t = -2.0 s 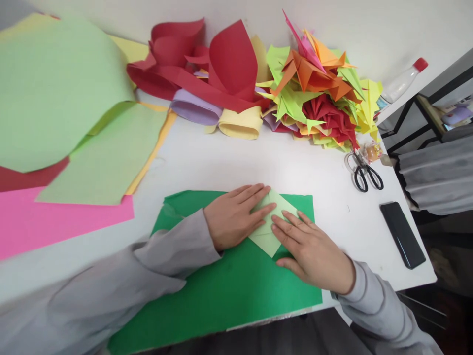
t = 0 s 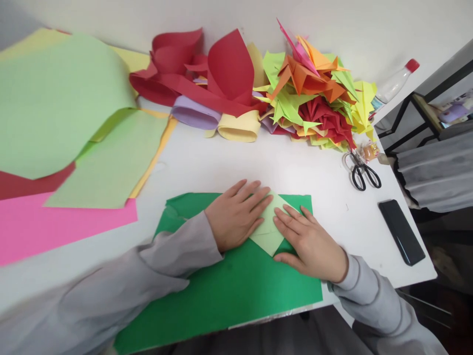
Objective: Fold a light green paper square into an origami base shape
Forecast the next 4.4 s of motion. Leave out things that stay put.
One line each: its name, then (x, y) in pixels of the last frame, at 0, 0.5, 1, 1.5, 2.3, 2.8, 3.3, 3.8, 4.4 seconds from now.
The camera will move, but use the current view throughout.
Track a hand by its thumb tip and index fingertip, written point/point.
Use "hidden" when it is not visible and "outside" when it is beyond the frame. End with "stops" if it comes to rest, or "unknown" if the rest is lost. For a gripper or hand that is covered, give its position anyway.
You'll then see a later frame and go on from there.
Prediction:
left hand: (262, 216)/(273, 200) (268, 225)/(275, 205) (270, 225)/(275, 204) (272, 226)/(277, 204) stops
right hand: (275, 260)/(272, 221) (275, 259)/(271, 221) (271, 264)/(271, 221) (273, 255)/(272, 218) (277, 259)/(285, 245) (279, 237)/(278, 221) (267, 231)/(270, 213) (266, 227)/(273, 220) (266, 218)/(270, 207)

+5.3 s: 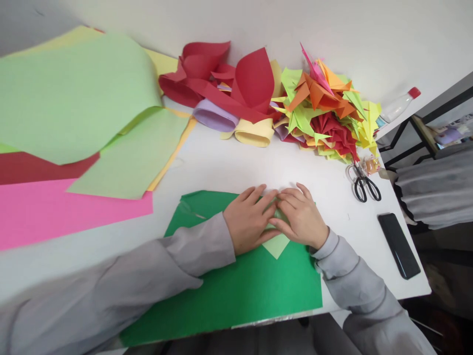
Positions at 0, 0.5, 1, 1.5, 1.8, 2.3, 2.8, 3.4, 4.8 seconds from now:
left hand: (281, 228)/(280, 204) (280, 229)/(276, 205) (279, 230)/(279, 207) (277, 242)/(280, 230) (277, 240)/(280, 242) (276, 246)/(288, 247) (272, 247)/(286, 249) (272, 249)/(286, 252) (272, 250)/(286, 254)
right hand: (268, 220)/(274, 209) (274, 227)/(279, 220) (290, 212)/(288, 214) (287, 227)/(284, 206) (285, 245)/(281, 198) (286, 243)/(280, 197) (288, 230)/(286, 189) (292, 215)/(294, 183) (295, 203)/(296, 185)

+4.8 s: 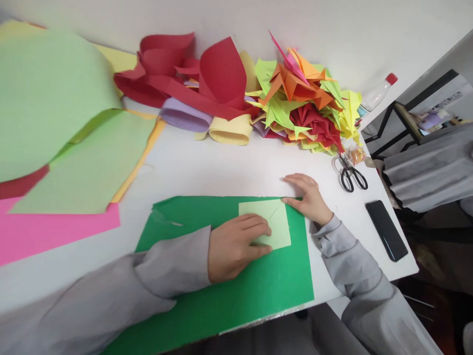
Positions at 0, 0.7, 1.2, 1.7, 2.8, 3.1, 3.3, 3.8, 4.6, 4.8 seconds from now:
small folded light green paper square: (265, 225) (265, 225) (265, 224) (264, 223) (262, 217) (261, 211) (267, 206) (262, 211) (265, 220) (264, 220)
left hand: (257, 250)/(273, 252) (256, 252)/(273, 253) (262, 259)/(277, 248) (264, 265)/(268, 260) (256, 236)/(264, 232) (258, 242)/(263, 228) (254, 227)/(265, 223) (238, 209)/(250, 214) (248, 230)/(264, 218) (250, 236)/(264, 221)
right hand: (281, 199)/(281, 181) (279, 202)/(281, 182) (275, 226)/(277, 185) (275, 225)/(277, 186) (266, 243)/(265, 230) (265, 236)/(264, 229) (262, 228)/(268, 228) (264, 230)/(273, 224) (268, 224)/(263, 213) (269, 224)/(260, 210)

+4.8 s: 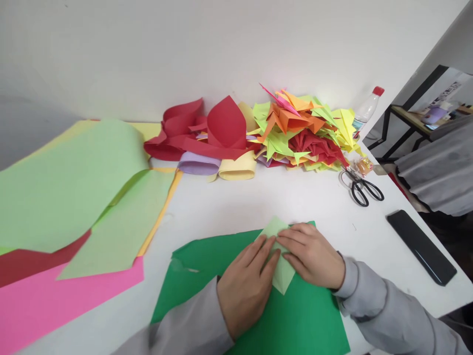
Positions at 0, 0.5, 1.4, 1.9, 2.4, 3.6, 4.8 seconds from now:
small folded light green paper square: (279, 252) (279, 253) (279, 256) (281, 263) (279, 265) (283, 265) (285, 265)
left hand: (267, 272)/(279, 253) (268, 246)/(272, 241) (265, 244)/(270, 219) (267, 238)/(272, 241) (268, 246)/(273, 246) (271, 266)/(283, 250) (276, 269)/(286, 254)
right hand: (285, 256)/(274, 242) (283, 242)/(280, 225) (285, 236)/(283, 224) (287, 237)/(285, 239) (288, 242)/(287, 244) (293, 246)/(291, 237) (295, 232)/(289, 217)

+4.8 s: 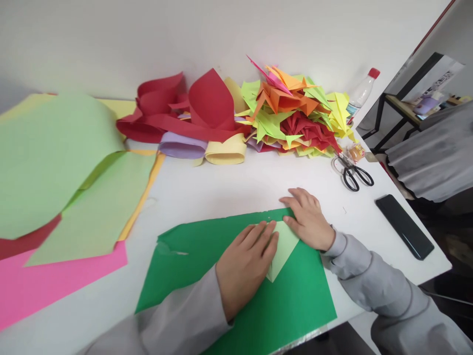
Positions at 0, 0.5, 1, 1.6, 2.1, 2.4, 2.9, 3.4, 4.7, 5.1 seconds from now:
small folded light green paper square: (276, 247) (269, 247) (272, 247) (275, 246) (274, 247) (274, 246) (274, 247) (271, 265) stops
left hand: (267, 249)/(278, 237) (269, 253)/(277, 236) (262, 253)/(273, 232) (259, 251)/(271, 231) (261, 252)/(274, 232) (256, 249)/(270, 233) (268, 233)/(267, 221) (270, 241)/(265, 247) (265, 238)/(240, 245) (267, 240)/(244, 247)
right hand: (286, 216)/(281, 201) (280, 227)/(275, 223) (280, 228)/(283, 234) (292, 220)/(289, 226) (278, 229)/(281, 231) (285, 225)/(288, 233) (271, 236)/(287, 223) (272, 239)/(273, 244) (278, 246)/(303, 236) (277, 243)/(293, 242)

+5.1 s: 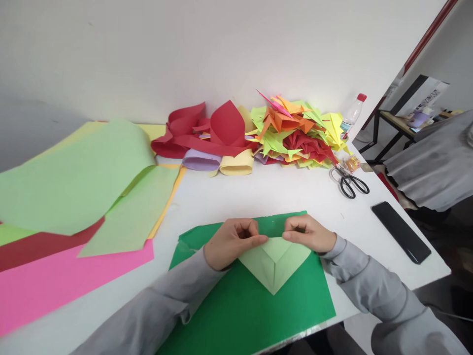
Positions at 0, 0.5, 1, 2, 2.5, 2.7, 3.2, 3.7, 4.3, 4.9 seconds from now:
small folded light green paper square: (274, 260) (277, 273) (273, 267) (269, 255) (272, 251) (269, 247) (274, 238) (275, 241) (277, 242) (273, 233)
left hand: (271, 237)/(251, 244) (275, 244)/(266, 255) (270, 240)/(245, 247) (267, 232)/(264, 229) (265, 221)/(261, 232) (269, 232)/(260, 214) (260, 237)/(265, 214) (257, 247)/(275, 223) (262, 245)/(276, 224) (258, 239)/(268, 217)
right hand: (279, 239)/(293, 241) (273, 249)/(283, 253) (276, 248)/(305, 238) (282, 232)/(290, 235) (283, 225)/(293, 236) (281, 225)/(290, 235) (284, 217)/(289, 228) (279, 232)/(275, 226) (280, 228)/(278, 224) (282, 225)/(292, 222)

